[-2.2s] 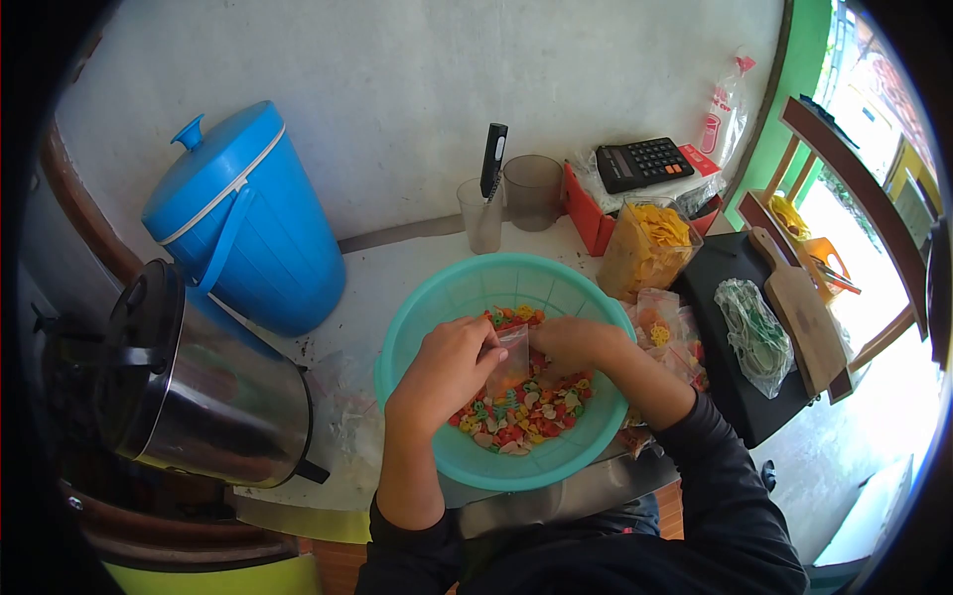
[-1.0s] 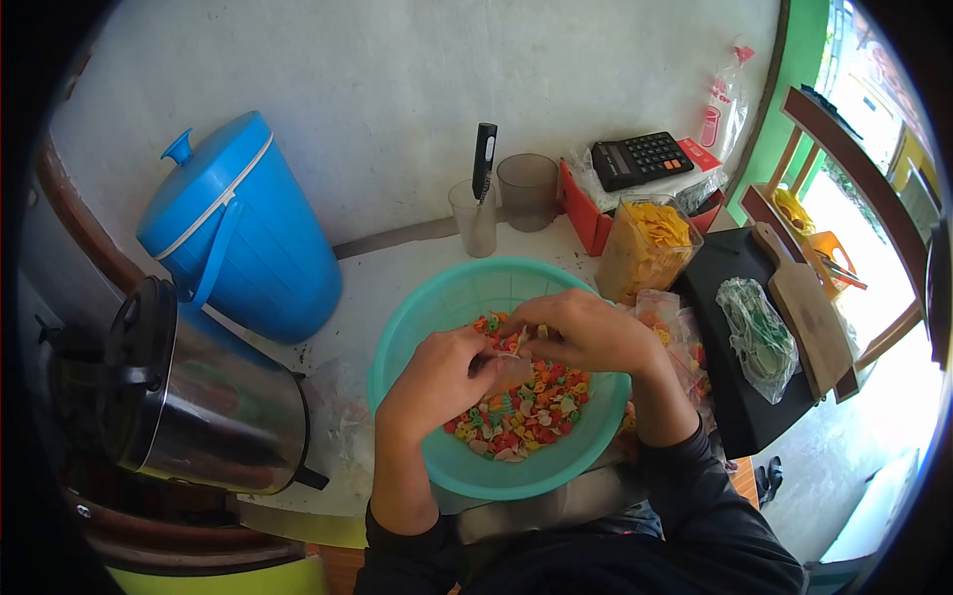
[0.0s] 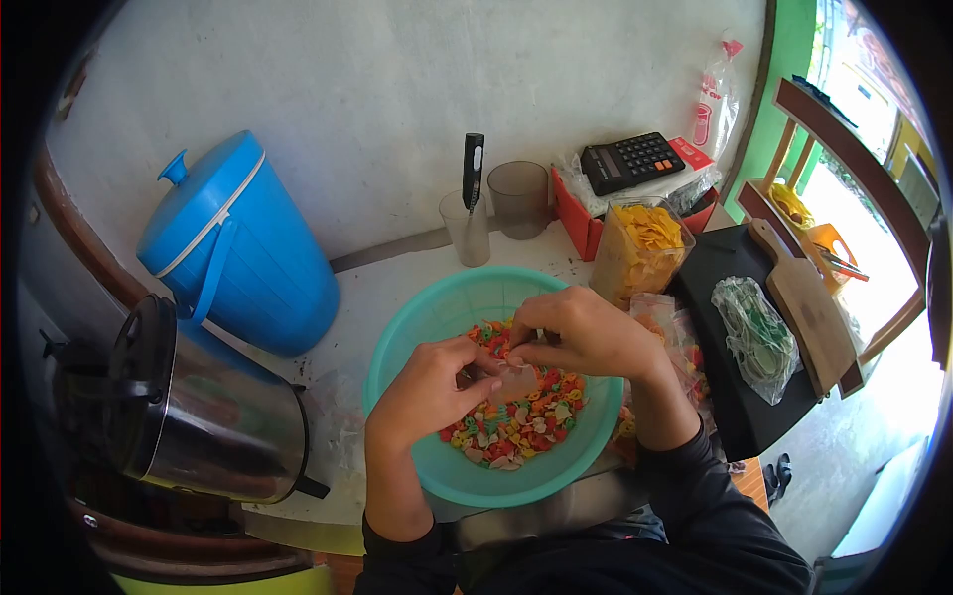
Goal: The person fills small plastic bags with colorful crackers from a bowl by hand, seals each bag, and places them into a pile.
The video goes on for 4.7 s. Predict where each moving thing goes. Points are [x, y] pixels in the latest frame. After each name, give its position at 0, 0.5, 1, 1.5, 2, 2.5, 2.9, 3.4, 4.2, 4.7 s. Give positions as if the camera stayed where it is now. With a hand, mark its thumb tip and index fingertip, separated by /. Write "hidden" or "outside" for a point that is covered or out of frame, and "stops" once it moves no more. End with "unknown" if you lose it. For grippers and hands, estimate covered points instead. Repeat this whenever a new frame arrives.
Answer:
small clear zip bag: [512, 382] [506, 386] [506, 372] [504, 377] [501, 375] [494, 362] [492, 363] [487, 369] [491, 387] [481, 366]
left hand: [497, 382]/[491, 369] [496, 382]/[494, 369] [486, 372]/[489, 358] [494, 377]/[495, 361] [489, 366]/[488, 348] [489, 362]/[491, 331] [492, 367]/[485, 329] [490, 372]/[483, 347] [506, 374]/[486, 353] [465, 347]/[466, 328]
right hand: [522, 358]/[519, 347] [507, 366]/[507, 350] [524, 350]/[524, 330] [508, 354]/[504, 339] [500, 355]/[503, 332] [516, 356]/[510, 337] [503, 312]/[518, 310] [517, 331]/[505, 321] [518, 369]/[499, 352] [499, 336]/[493, 319]

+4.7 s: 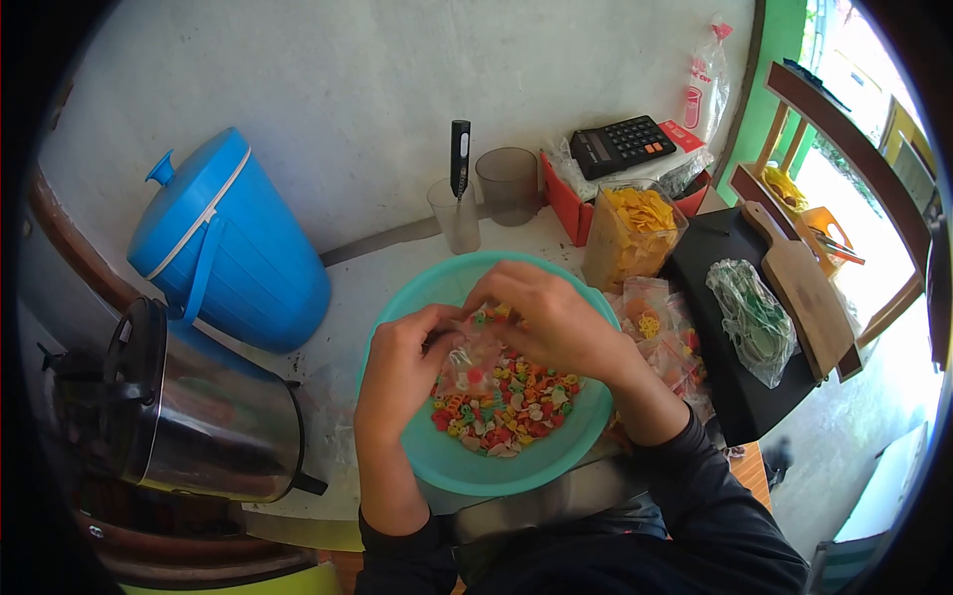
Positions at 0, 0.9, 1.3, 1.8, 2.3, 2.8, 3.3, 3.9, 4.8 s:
small clear zip bag: [472, 354] [449, 352] [459, 352] [470, 355] [470, 360] [474, 351] [472, 357] [462, 339] [467, 329]
left hand: [456, 336]/[456, 316] [435, 335]/[438, 326] [448, 347]/[446, 338] [464, 349]/[458, 341] [467, 341]/[459, 334] [466, 333]/[461, 325] [467, 337]/[465, 325] [482, 352]/[468, 312] [478, 352]/[436, 260]
right hand: [489, 322]/[482, 305] [509, 386]/[502, 378] [498, 326]/[500, 308] [493, 333]/[492, 325] [491, 345]/[487, 334] [485, 344]/[481, 323] [489, 354]/[482, 341] [488, 337]/[489, 322] [483, 342]/[472, 275]

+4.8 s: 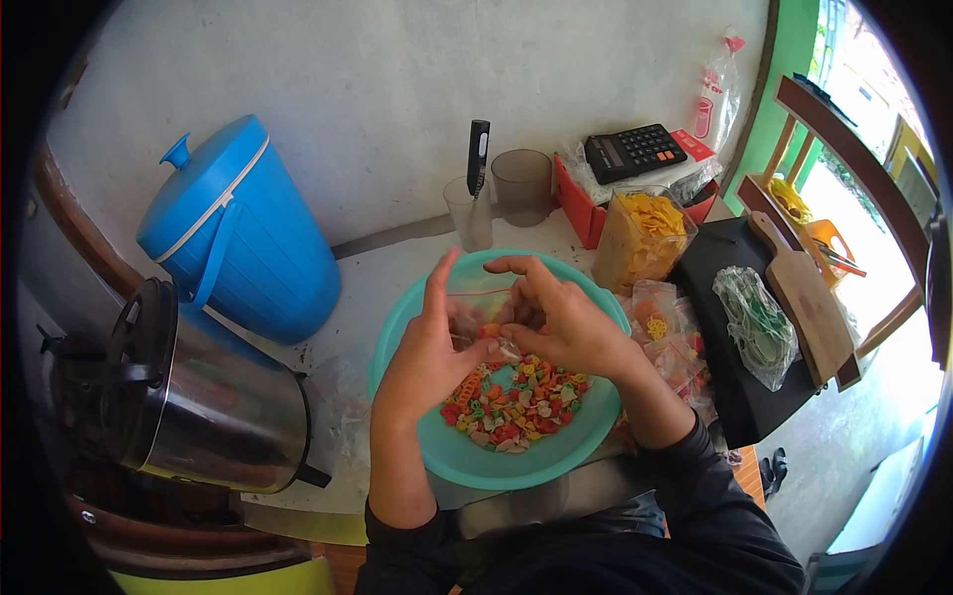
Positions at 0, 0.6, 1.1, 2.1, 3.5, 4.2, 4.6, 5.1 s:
small clear zip bag: [485, 323] [497, 346] [504, 358] [502, 342] [497, 336] [495, 338] [499, 345] [499, 350]
left hand: [494, 346]/[457, 254] [491, 332]/[482, 329] [495, 346]/[488, 336] [493, 332]/[484, 328] [486, 329]/[476, 322] [481, 332]/[473, 327] [492, 334]/[485, 326] [498, 342]/[487, 329]
right hand: [502, 336]/[494, 270] [511, 331]/[515, 316] [518, 342]/[520, 329] [514, 332]/[519, 317] [519, 325]/[527, 314] [516, 330]/[523, 318] [517, 338]/[521, 324] [518, 343]/[517, 329]

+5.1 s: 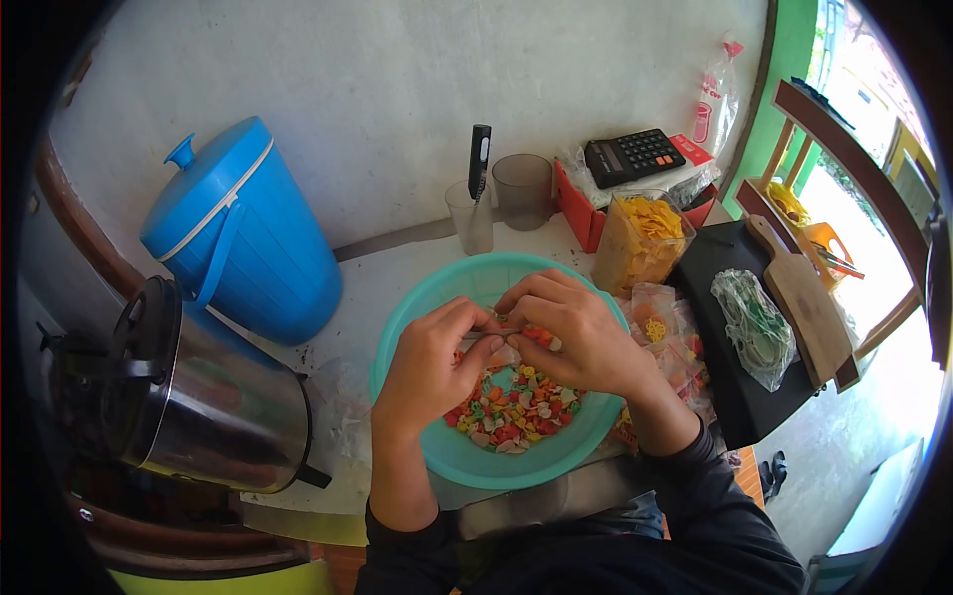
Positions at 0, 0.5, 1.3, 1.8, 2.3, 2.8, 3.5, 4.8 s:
small clear zip bag: [500, 350] [507, 356] [488, 366] [589, 348] [681, 322] [670, 319] [657, 318] [657, 318]
left hand: [499, 342]/[489, 329] [469, 356]/[465, 346] [464, 344]/[467, 331] [564, 372]/[575, 336] [665, 519]/[690, 500] [646, 461]/[662, 416] [645, 464]/[657, 423] [652, 459]/[664, 420]
right hand: [519, 343]/[518, 329] [537, 343]/[544, 332] [506, 381]/[504, 368] [613, 346]/[613, 329] [713, 347]/[722, 313] [685, 359]/[701, 322] [645, 369]/[647, 343] [652, 365]/[651, 344]

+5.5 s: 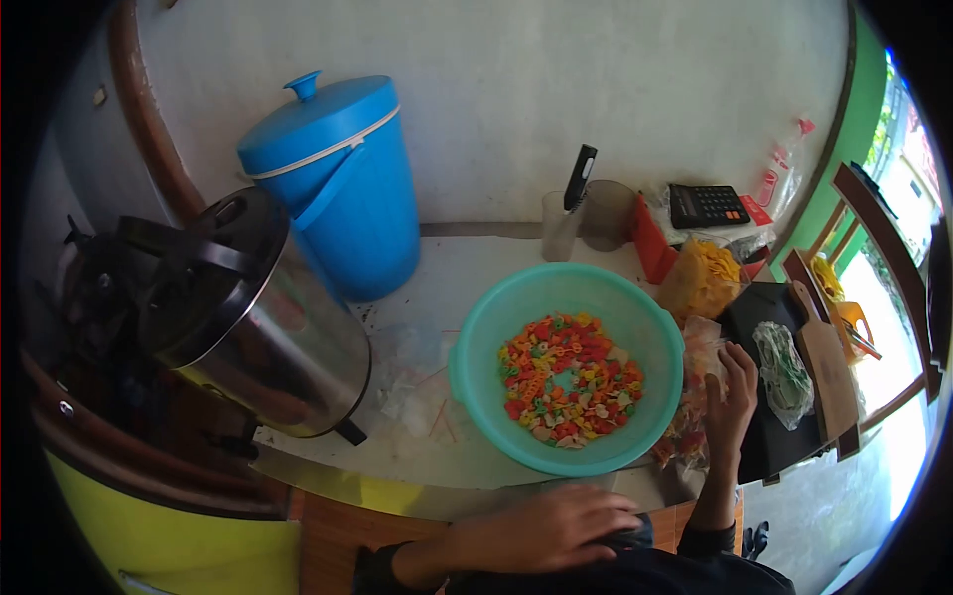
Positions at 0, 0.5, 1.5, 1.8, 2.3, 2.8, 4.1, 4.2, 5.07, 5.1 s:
small clear zip bag: [427, 405] [426, 401] [434, 419] [592, 370] [629, 329] [636, 328] [587, 318] [586, 317] [573, 316] [573, 316]
left hand: [604, 558]/[635, 519] [435, 426]/[422, 406] [413, 440]/[405, 425] [560, 365]/[572, 342] [597, 337]/[604, 314] [594, 333]/[613, 300] [566, 321]/[564, 311] [562, 324]/[562, 308] [554, 329]/[554, 309] [554, 329]/[553, 309]
right hand: [708, 377]/[717, 355] [441, 460]/[409, 432] [467, 477]/[437, 449] [589, 374]/[591, 350] [615, 343]/[619, 325] [627, 331]/[622, 313] [587, 355]/[577, 343] [591, 364]/[578, 351] stops

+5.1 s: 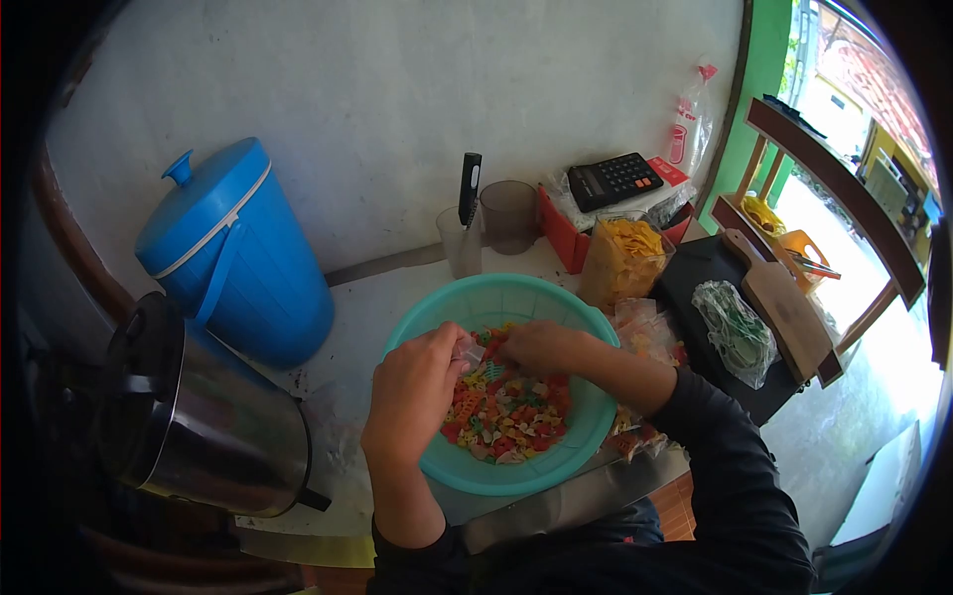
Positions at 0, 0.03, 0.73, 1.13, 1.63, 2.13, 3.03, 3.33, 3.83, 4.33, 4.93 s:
small clear zip bag: [468, 354] [467, 354] [460, 351] [484, 346] [489, 356] [478, 353] [496, 355] [502, 358] [497, 348] [509, 368] [500, 363]
left hand: [462, 363]/[456, 344] [462, 364]/[456, 344] [458, 357]/[451, 336] [486, 352]/[481, 330] [498, 361]/[496, 329] [478, 345]/[479, 338] [503, 353]/[500, 328] [505, 356]/[501, 330] [500, 347]/[499, 312] [516, 372]/[503, 341] [502, 353]/[487, 331]
right hand: [525, 384]/[512, 368] [523, 382]/[510, 366] [516, 329]/[509, 307] [505, 348]/[498, 332] [506, 352]/[504, 345] [540, 365]/[535, 366] [548, 334]/[537, 321] [534, 341]/[525, 328] [522, 344]/[517, 333] [540, 364]/[531, 354] [523, 336]/[524, 316]

